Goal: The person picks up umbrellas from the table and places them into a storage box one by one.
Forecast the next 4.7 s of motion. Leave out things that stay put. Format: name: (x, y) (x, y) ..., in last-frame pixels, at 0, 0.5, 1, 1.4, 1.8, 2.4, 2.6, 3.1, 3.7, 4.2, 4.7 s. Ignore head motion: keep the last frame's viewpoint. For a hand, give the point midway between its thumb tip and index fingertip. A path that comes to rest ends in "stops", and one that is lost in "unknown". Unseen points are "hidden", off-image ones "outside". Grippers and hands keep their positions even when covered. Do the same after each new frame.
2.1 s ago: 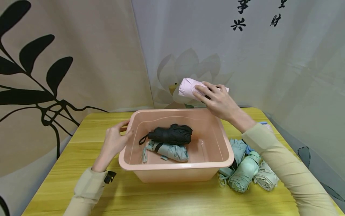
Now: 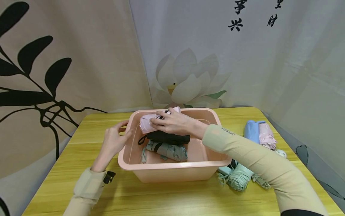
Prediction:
pink folded umbrella with black band: (160, 119) (161, 125) (162, 128) stops
right hand: (154, 126) (155, 130) (156, 131) (158, 133) (157, 132) (166, 120) (171, 118) (191, 116) (216, 121) (221, 140) (225, 156)

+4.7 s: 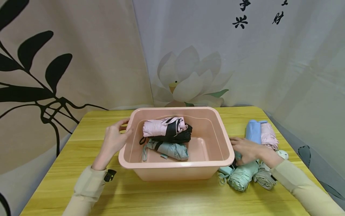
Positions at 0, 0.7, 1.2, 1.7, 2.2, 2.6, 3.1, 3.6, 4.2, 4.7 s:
pale teal folded umbrella with black band: (236, 156) (236, 155) (236, 153) (236, 150) (238, 140) (241, 130) (247, 119) (244, 109) (228, 102) (207, 101)
right hand: (227, 155) (223, 156) (223, 155) (223, 153) (228, 143) (233, 133) (238, 122) (235, 112) (219, 105) (199, 103)

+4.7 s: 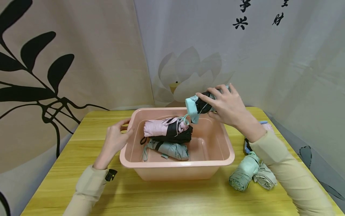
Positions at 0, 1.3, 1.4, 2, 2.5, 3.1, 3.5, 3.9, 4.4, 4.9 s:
pale teal folded umbrella with black band: (208, 101) (172, 114) (170, 116) (169, 121) (169, 123) (180, 159) (180, 159) (180, 159) hidden hidden
right hand: (199, 103) (160, 116) (159, 118) (158, 125) (158, 125) (164, 118) (177, 115) (203, 112) (231, 113) (242, 121)

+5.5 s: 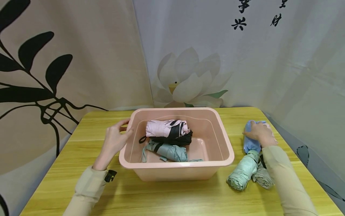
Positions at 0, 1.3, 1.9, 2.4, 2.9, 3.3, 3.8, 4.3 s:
periwinkle blue folded umbrella: (251, 137) (243, 136) (242, 132) (242, 122) (244, 110) (241, 103) (231, 98) (216, 97)
right hand: (245, 127) (233, 130) (233, 127) (234, 119) (235, 109) (232, 104) (222, 100) (206, 101)

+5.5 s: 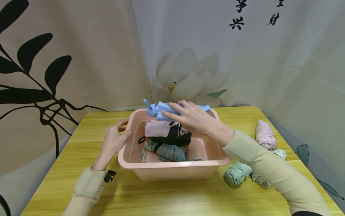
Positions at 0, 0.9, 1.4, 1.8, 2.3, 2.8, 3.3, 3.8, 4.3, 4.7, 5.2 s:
periwinkle blue folded umbrella: (176, 112) (167, 127) (167, 129) (166, 134) (169, 156) stops
mint green folded umbrella: (240, 172) (240, 172) (240, 172) (240, 172) (240, 172) (240, 172) (240, 172) (240, 172) (240, 172) (237, 166) (237, 165)
right hand: (168, 117) (158, 132) (158, 133) (158, 141) (159, 139) (173, 122) (209, 120) (227, 136) (230, 168) (232, 174) (231, 169)

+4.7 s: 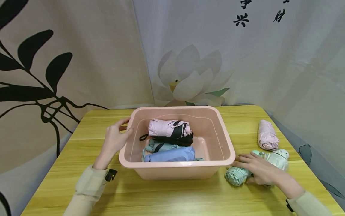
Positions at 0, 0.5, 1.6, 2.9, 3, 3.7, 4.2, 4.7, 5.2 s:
mint green folded umbrella: (244, 169) (243, 166) (253, 148) (259, 124) (257, 123) (242, 116) (230, 111) (214, 110) (200, 111)
right hand: (234, 173) (234, 168) (239, 150) (243, 125) (241, 124) (226, 119) (213, 115) (200, 111) (183, 113)

